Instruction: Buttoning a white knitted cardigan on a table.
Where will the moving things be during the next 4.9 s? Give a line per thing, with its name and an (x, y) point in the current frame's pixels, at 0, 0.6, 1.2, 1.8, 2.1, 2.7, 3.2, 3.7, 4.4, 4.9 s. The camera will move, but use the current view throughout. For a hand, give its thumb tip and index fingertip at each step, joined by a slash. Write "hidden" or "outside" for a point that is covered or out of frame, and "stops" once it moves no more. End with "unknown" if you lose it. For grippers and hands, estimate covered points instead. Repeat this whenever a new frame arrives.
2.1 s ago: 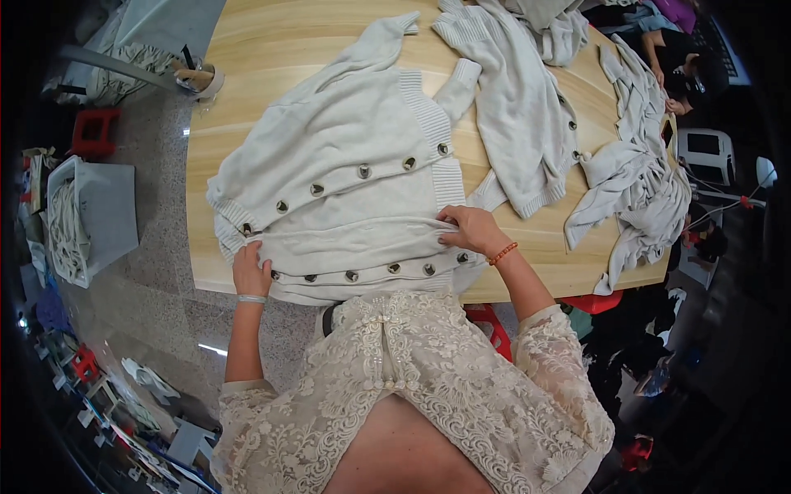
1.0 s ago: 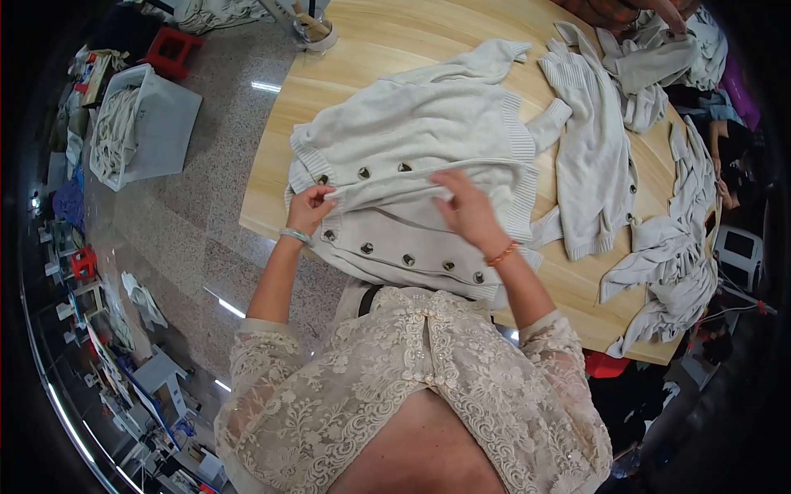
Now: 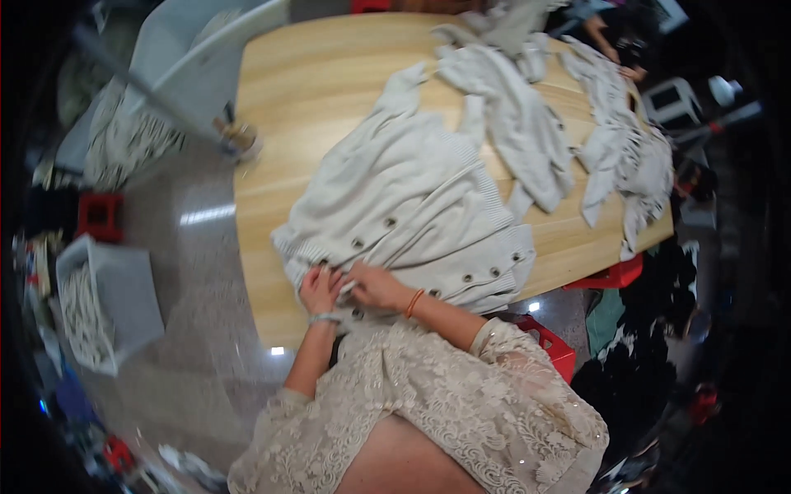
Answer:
white knitted cardigan with dark buttons: (402, 222) (420, 221) (416, 213) (408, 208) (407, 209) (401, 224) (398, 210) (404, 206) stops
left hand: (324, 267)/(319, 267) (316, 266)/(309, 273) (330, 283)/(318, 264) (332, 278)/(332, 273) (332, 278)/(333, 273) (323, 282)/(317, 277) (354, 276)/(354, 271) (365, 251)/(360, 248) (362, 264)/(363, 254) (359, 261)/(362, 256)
right hand: (355, 291)/(346, 282) (335, 281)/(331, 269) (340, 278)/(336, 265) (352, 278)/(342, 268) (357, 272)/(345, 268) (371, 272)/(373, 269) (369, 276)/(373, 273) (372, 266)/(370, 256) (374, 262)/(369, 254) (381, 261)/(371, 258)

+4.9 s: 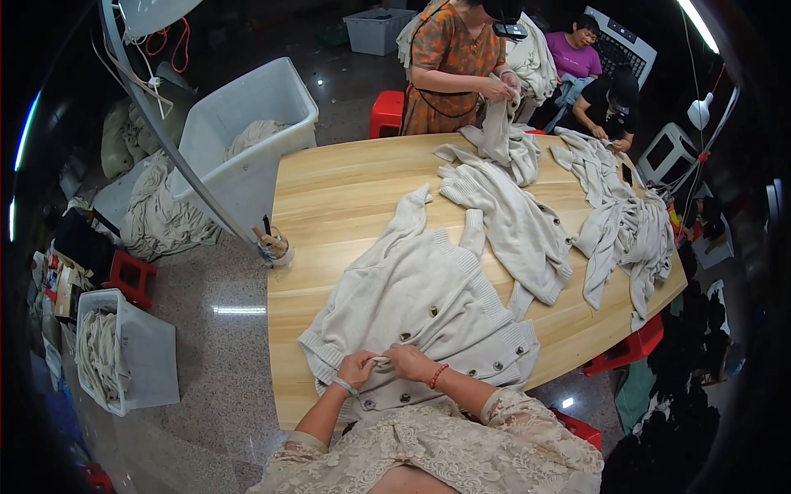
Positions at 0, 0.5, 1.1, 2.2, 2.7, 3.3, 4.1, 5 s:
left hand: (375, 362)/(378, 357) (363, 371)/(357, 365) (398, 348)/(397, 342) (394, 349)/(395, 344) (390, 350)/(386, 347) (432, 327)/(429, 324) (418, 333)/(421, 328) (414, 344)/(415, 341)
right hand: (394, 361)/(386, 359) (396, 363)/(397, 360) (407, 360)/(404, 354) (414, 349)/(405, 345) (425, 344)/(427, 342) (438, 341)/(438, 335) (434, 333)/(429, 328) (432, 346)/(430, 344)

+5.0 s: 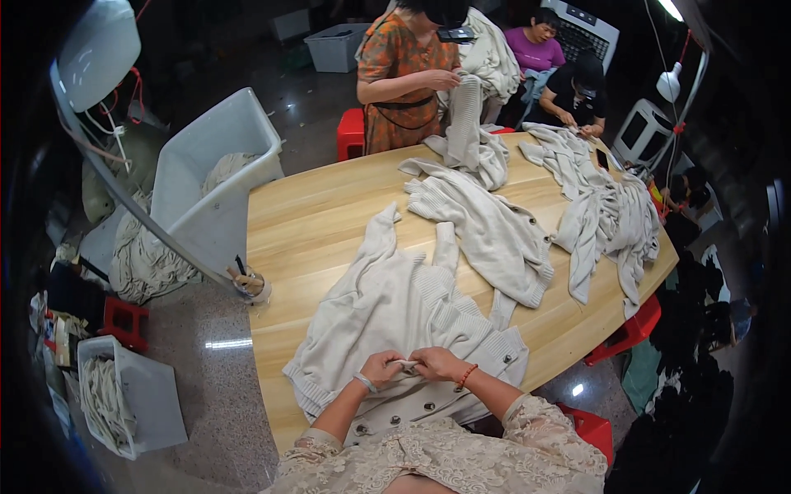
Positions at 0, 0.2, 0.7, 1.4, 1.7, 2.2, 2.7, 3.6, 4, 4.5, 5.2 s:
white knitted cardigan with dark buttons: (402, 340) (399, 346) (401, 342) (406, 341) (401, 341) (397, 343) (403, 344) (411, 340) (408, 342) (410, 345) (413, 351)
left hand: (400, 365)/(402, 362) (402, 381)/(397, 379) (398, 368)/(397, 359) (427, 344)/(427, 345) (425, 365)/(428, 354) (420, 356)/(424, 353) (410, 370)/(400, 368) (437, 334)/(435, 335) (440, 351)/(442, 349) (436, 355)/(436, 352) (427, 380)/(419, 351)
right hand: (418, 366)/(416, 363) (435, 364)/(440, 358) (445, 362)/(446, 358) (434, 357)/(435, 345) (434, 362)/(434, 352) (442, 355)/(433, 352) (457, 363)/(458, 358) (449, 361)/(448, 352) (449, 363)/(449, 347) (459, 358)/(449, 352) (459, 340)/(457, 348)

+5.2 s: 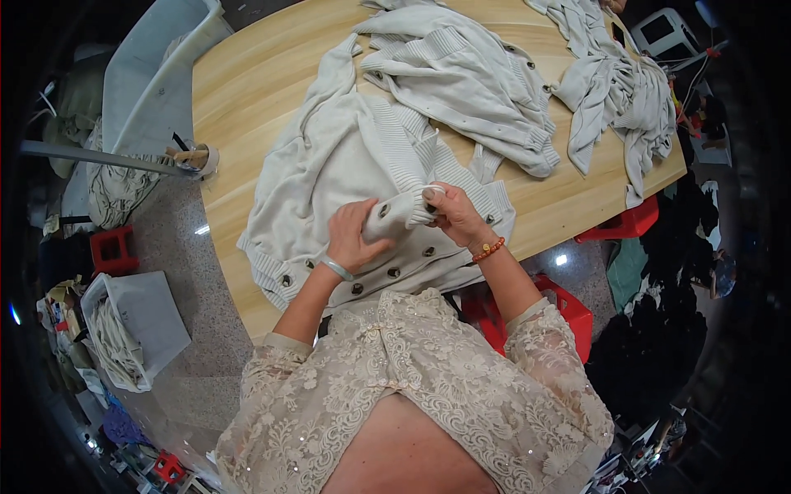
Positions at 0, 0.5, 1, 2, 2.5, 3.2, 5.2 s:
white knitted cardigan with dark buttons: (368, 204) (340, 198) (379, 221) (364, 218) (371, 210) (356, 203) (375, 210)
left hand: (389, 240)/(378, 203) (409, 266)/(421, 248) (448, 319)/(466, 269) (303, 240)/(298, 224) (327, 298)/(332, 287) (205, 190)/(205, 164) (300, 254)/(298, 252)
right hand: (424, 191)/(422, 200) (396, 229)/(379, 191) (587, 191)/(552, 186) (434, 206)/(432, 191) (428, 266)/(422, 252) (472, 89)/(452, 77) (314, 259)/(315, 254)

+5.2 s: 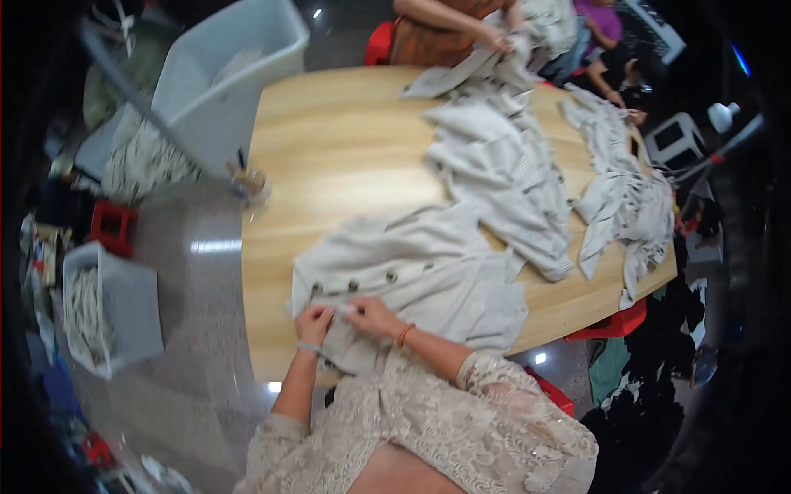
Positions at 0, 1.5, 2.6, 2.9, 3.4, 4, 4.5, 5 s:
left hand: (326, 309)/(323, 306) (325, 293)/(323, 292) (328, 308)/(329, 302) (328, 311)/(328, 307) (318, 306)/(320, 301) (350, 320)/(353, 309) (360, 300)/(358, 297) (369, 317)/(372, 301)
right hand: (344, 317)/(344, 313) (340, 312)/(335, 301) (345, 313)/(342, 303) (350, 312)/(342, 306) (357, 311)/(356, 307) (366, 321)/(361, 313) (368, 321)/(369, 316) (378, 315)/(372, 301)

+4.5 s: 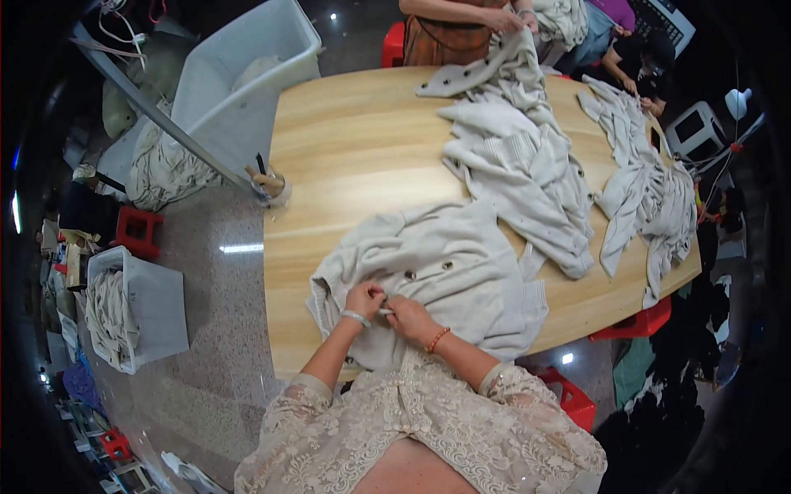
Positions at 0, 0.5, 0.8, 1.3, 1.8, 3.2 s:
left hand: (383, 295)/(380, 292) (391, 311)/(394, 296) (397, 301)/(398, 296) (400, 299)/(396, 293) (426, 287)/(426, 275) (437, 300)/(434, 294)
right hand: (390, 315)/(391, 311) (399, 309)/(394, 295) (414, 303)/(399, 296) (415, 303)/(414, 301) (435, 300)/(434, 296) (437, 299)/(435, 288)

